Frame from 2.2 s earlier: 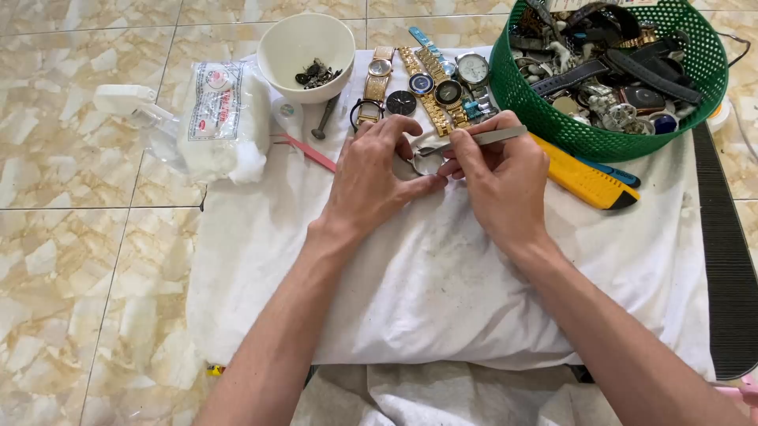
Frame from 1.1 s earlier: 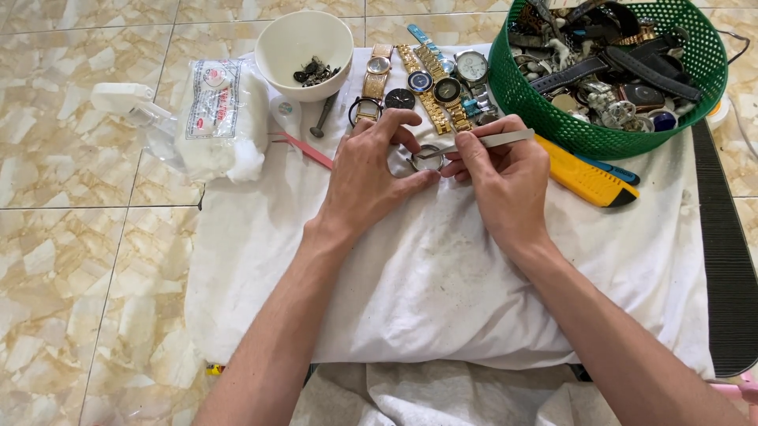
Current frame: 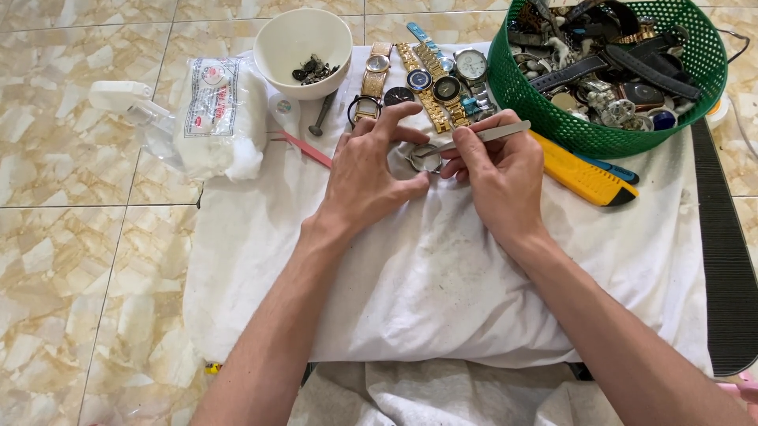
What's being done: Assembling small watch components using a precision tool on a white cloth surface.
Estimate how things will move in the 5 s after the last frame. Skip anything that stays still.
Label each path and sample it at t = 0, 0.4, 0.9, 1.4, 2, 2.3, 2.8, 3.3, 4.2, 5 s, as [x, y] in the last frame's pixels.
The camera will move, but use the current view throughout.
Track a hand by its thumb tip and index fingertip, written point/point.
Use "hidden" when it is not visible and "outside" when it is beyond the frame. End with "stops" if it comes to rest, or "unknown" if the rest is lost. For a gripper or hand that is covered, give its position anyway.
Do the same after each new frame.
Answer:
metal tweezers: [478, 137] [473, 135] [469, 129] [462, 124] [458, 128] [472, 128] [484, 127] [478, 121] [480, 130] [478, 133]
left hand: [425, 179]/[421, 107] [422, 179]/[425, 113] [423, 178]/[427, 116] [424, 179]/[428, 120] [422, 179]/[428, 119] [422, 182]/[429, 122] [421, 181]/[429, 124] [418, 180]/[427, 119] [424, 164]/[416, 106] [432, 165]/[424, 108]
right hand: [461, 130]/[465, 133] [453, 131]/[456, 135] [453, 127]/[453, 132] [447, 126]/[446, 131] [439, 132]/[440, 136] [448, 146]/[452, 147] [468, 143]/[470, 140] [461, 133]/[462, 139] [458, 137]/[465, 134] [455, 135]/[461, 134]

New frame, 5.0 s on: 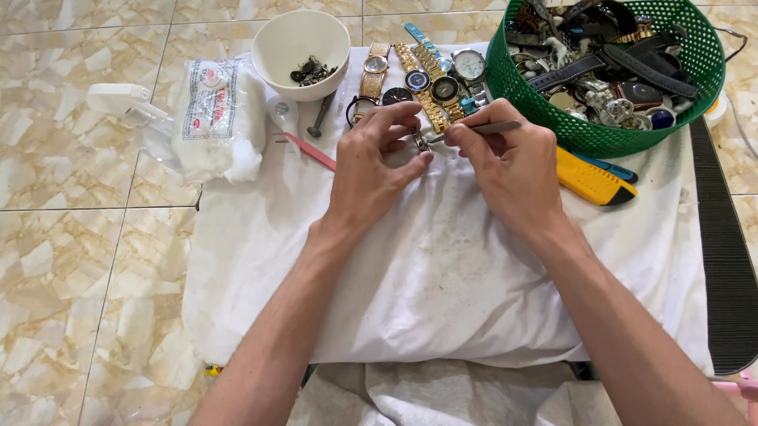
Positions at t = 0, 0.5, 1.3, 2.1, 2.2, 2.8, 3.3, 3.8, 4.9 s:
metal tweezers: [475, 131] [471, 132] [480, 121] [469, 135] [467, 135] [464, 128] [468, 120] [467, 121] [487, 118]
left hand: [429, 163]/[421, 106] [437, 160]/[414, 108] [439, 155]/[414, 128] [437, 153]/[413, 129] [436, 152]/[412, 129] [435, 152]/[413, 128] [439, 154]/[416, 132] [437, 154]/[414, 131] [437, 154]/[419, 126]
right hand: [452, 134]/[458, 132] [453, 130]/[454, 131] [464, 124]/[467, 127] [448, 134]/[446, 134] [451, 134]/[449, 134] [440, 126]/[438, 128] [445, 117]/[444, 120] [451, 118]/[448, 121] [469, 109]/[471, 115]

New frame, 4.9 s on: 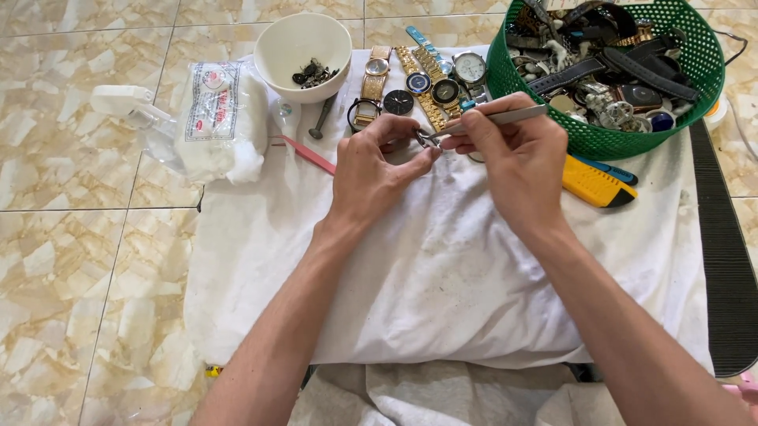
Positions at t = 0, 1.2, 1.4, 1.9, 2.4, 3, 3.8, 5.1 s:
metal tweezers: [488, 121] [494, 108] [496, 110] [491, 108] [492, 112] [499, 113] [480, 141] [489, 135]
round silver watch case: [426, 140] [433, 125] [432, 127] [428, 126] stops
left hand: [439, 156]/[420, 129] [423, 129]/[427, 92] [416, 129]/[427, 97] [400, 117]/[422, 97] [401, 124]/[420, 99] [415, 135]/[422, 103] stops
right hand: [470, 112]/[472, 118] [502, 97]/[494, 103] [498, 98]/[497, 102] [484, 94]/[492, 99] [480, 104]/[482, 109] [478, 116]/[484, 110] [459, 143]/[460, 137] [468, 133]/[471, 132]

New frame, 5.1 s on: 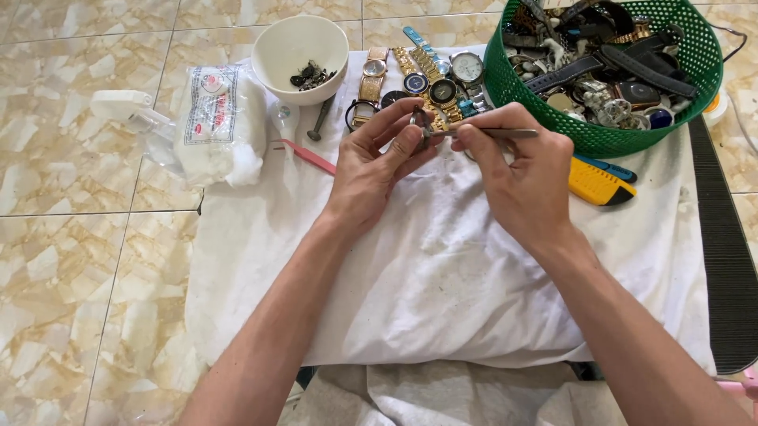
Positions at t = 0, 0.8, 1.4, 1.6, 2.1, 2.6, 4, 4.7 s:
metal tweezers: [484, 133] [483, 146] [488, 143] [488, 144] [490, 146] [490, 149] [487, 163] [489, 159]
left hand: [415, 136]/[417, 101] [408, 129]/[416, 107] [411, 130]/[419, 105] [410, 128]/[420, 106] [406, 130]/[421, 110] [399, 122]/[420, 109] [409, 140]/[418, 100] [415, 143]/[421, 98]
right hand: [463, 131]/[466, 129] [462, 153]/[460, 142] [472, 143]/[470, 137] [483, 132]/[472, 139] [483, 145]/[469, 133] [474, 149]/[473, 141] [469, 168]/[477, 163] [469, 161]/[477, 157]

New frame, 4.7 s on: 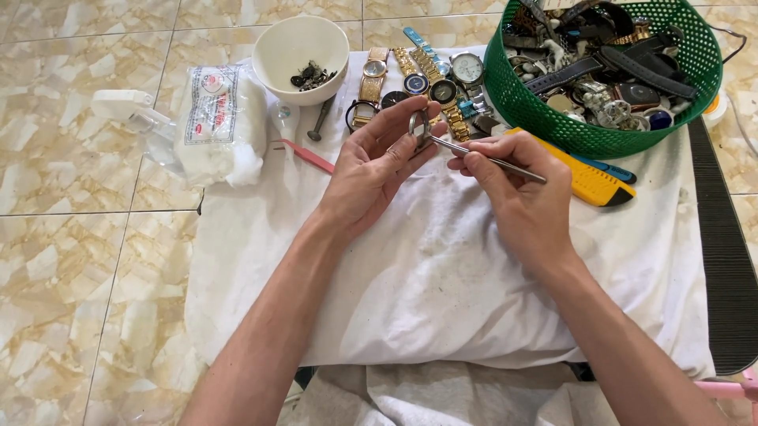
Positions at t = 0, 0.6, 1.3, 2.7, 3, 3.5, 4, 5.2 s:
metal tweezers: [488, 160] [499, 142] [499, 148] [498, 147] [494, 152] [491, 153] [492, 160] [502, 142]
round silver watch case: [419, 128] [423, 130] [426, 131] [422, 129] [420, 126] [420, 127] [416, 126] [406, 119]
left hand: [414, 143]/[421, 99] [424, 153]/[428, 102] [426, 156]/[432, 105] [424, 152]/[427, 104] [421, 147]/[424, 101] [421, 150]/[424, 102] [415, 140]/[419, 99] [385, 122]/[403, 119]
right hand: [469, 161]/[476, 158] [485, 143]/[492, 140] [485, 145]/[488, 147] [483, 142]/[487, 145] [482, 148]/[485, 153] [475, 150]/[487, 151] [481, 161]/[486, 154] [507, 126]/[505, 139]

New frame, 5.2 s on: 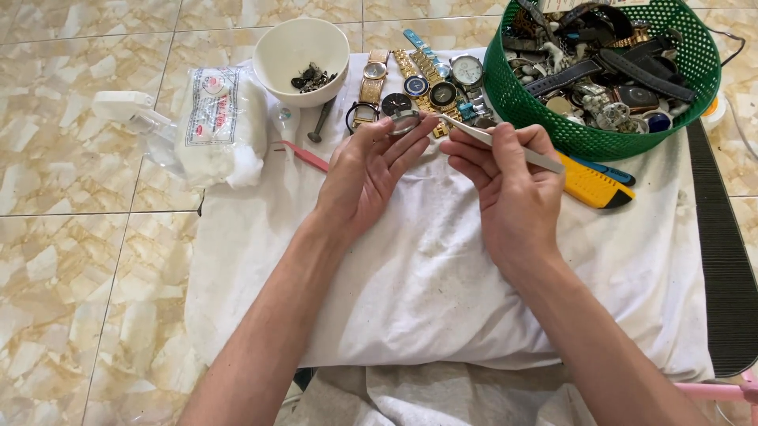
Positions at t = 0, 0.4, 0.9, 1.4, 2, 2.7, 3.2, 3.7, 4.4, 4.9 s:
metal tweezers: [500, 144] [505, 155] [482, 165] [522, 144] [502, 138] [486, 145] [487, 146] [487, 144] [499, 139] [498, 139]
round silver watch case: [404, 122] [400, 123] [403, 122] [417, 131] [427, 127] [414, 122] [416, 123] [415, 124] [420, 124] [412, 126]
left hand: [383, 125]/[401, 122] [383, 132]/[381, 110] [391, 128]/[390, 109] [422, 148]/[404, 101] [411, 140]/[411, 105] [402, 133]/[406, 105] [404, 134]/[407, 110] [399, 132]/[398, 126] [404, 131]/[415, 104] [395, 128]/[409, 112]
right hand: [505, 129]/[502, 141] [494, 146]/[494, 151] [465, 161]/[467, 159] [518, 130]/[520, 139] [488, 132]/[489, 126] [472, 145]/[477, 138] [471, 144]/[478, 138] [474, 144]/[480, 135] [510, 120]/[478, 125] [516, 119]/[485, 131]

